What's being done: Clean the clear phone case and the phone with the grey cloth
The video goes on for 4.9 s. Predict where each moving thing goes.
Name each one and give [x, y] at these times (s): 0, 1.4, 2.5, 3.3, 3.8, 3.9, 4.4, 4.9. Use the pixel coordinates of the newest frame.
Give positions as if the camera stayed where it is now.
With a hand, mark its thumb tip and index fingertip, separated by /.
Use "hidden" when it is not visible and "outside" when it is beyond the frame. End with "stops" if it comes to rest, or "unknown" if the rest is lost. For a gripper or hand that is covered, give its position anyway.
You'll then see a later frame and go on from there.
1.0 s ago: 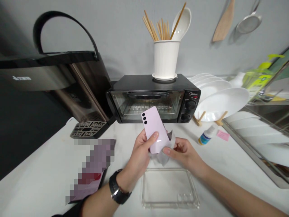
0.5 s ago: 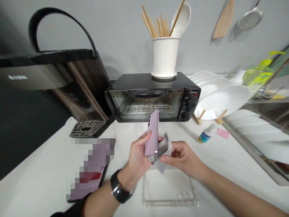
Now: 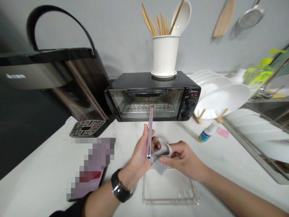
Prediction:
lilac smartphone: [150, 133] [163, 135] [162, 135] [169, 142] [169, 142] [169, 142] [170, 145] [164, 140]
grey cloth: [161, 154] [174, 139] [175, 137] [176, 142] [176, 141] [176, 141] [178, 139] [180, 135]
left hand: [146, 122]/[154, 135] [171, 138]/[167, 128] [169, 138]/[167, 125] [173, 144]/[174, 129] [172, 143]/[171, 127] [172, 142]/[170, 128] [176, 144]/[174, 130] [168, 137]/[166, 126]
right hand: [159, 162]/[163, 167] [169, 134]/[179, 142] [172, 131]/[169, 131] [174, 128]/[173, 133] [180, 124]/[174, 137] [178, 124]/[173, 136] [179, 123]/[179, 136] [173, 129]/[170, 129]

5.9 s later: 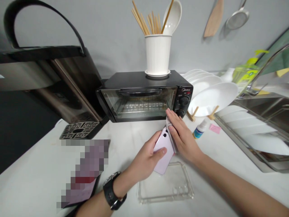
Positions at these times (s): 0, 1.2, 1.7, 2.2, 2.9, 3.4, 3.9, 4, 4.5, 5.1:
lilac smartphone: [163, 149] [163, 154] [164, 152] [162, 148] [154, 145] [155, 138] [155, 148] [155, 150] [154, 150] [151, 143]
grey cloth: [171, 133] [167, 134] [169, 133] [179, 129] [154, 127] [163, 119] [164, 123] [165, 127] [164, 129] [151, 144]
left hand: [170, 147]/[170, 133] [170, 150]/[171, 138] [172, 149]/[172, 136] [169, 146]/[166, 134] [159, 142]/[157, 127] [145, 123]/[159, 123] [160, 138]/[162, 137] [161, 140]/[163, 138] [154, 130]/[161, 130] [141, 125]/[152, 125]
right hand: [169, 129]/[164, 112] [161, 135]/[163, 124] [168, 126]/[169, 116] [185, 119]/[190, 129] [156, 154]/[149, 134] [157, 147]/[152, 128] [163, 143]/[153, 136] [163, 143]/[154, 138] [166, 145]/[155, 138] [154, 179]/[143, 158]

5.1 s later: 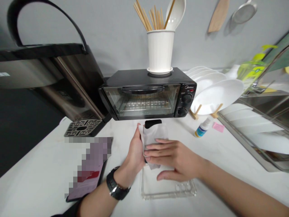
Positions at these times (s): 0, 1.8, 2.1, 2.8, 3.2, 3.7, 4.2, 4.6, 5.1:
lilac smartphone: [153, 141] [153, 141] [152, 138] [156, 141] [159, 142] [163, 132] [161, 132] [162, 132] [153, 130]
grey cloth: [154, 142] [158, 136] [151, 140] [155, 145] [167, 136] [170, 134] [171, 129] [176, 124] [168, 131]
right hand: [156, 176]/[145, 155] [158, 154]/[150, 144] [157, 168]/[146, 154] [159, 158]/[147, 151] [165, 134]/[166, 114] [168, 127]/[163, 133] [174, 121]/[168, 128] [180, 118]/[173, 121] [170, 124]/[163, 127]

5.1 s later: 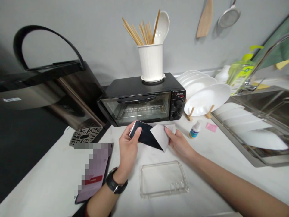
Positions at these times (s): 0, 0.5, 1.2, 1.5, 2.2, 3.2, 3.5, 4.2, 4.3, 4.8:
lilac smartphone: [148, 135] [150, 146] [164, 135] [157, 130] [150, 132] [159, 139] [160, 139] [159, 137] [157, 133] [145, 138]
grey cloth: [163, 135] [159, 151] [169, 135] [165, 138] [162, 137] [167, 139] [167, 138] [169, 132] [168, 132] [160, 146]
left hand: [141, 128]/[137, 122] [149, 132]/[145, 129] [163, 144]/[158, 130] [143, 129]/[144, 129] [141, 128]/[137, 124] [160, 140]/[158, 127] [158, 138]/[155, 125] [158, 139]/[155, 129] [150, 133]/[143, 123] [140, 127]/[138, 126]
right hand: [163, 129]/[158, 131] [151, 152]/[155, 150] [165, 127]/[165, 128] [163, 129]/[162, 128] [161, 132]/[160, 133] [161, 133]/[160, 135] [162, 132]/[161, 130] [171, 123]/[169, 127] [169, 124]/[168, 127] [155, 143]/[156, 145]

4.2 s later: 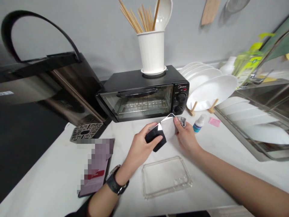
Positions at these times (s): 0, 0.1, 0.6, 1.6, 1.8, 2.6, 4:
lilac smartphone: [161, 132] [159, 128] [147, 133] [164, 138] [162, 128] [158, 126] [161, 128]
grey cloth: [171, 127] [170, 127] [162, 141] [170, 135] [169, 130] [166, 125] [168, 129]
left hand: [160, 134]/[157, 124] [152, 128]/[144, 118] [142, 122]/[139, 121] [169, 144]/[164, 126] [157, 131]/[154, 121] [153, 128]/[143, 116] [159, 131]/[154, 125]
right hand: [173, 117]/[171, 122] [171, 118]/[170, 122] [158, 138]/[158, 140] [165, 124]/[164, 131] [169, 122]/[167, 121] [169, 119]/[165, 121] [168, 121]/[168, 121]

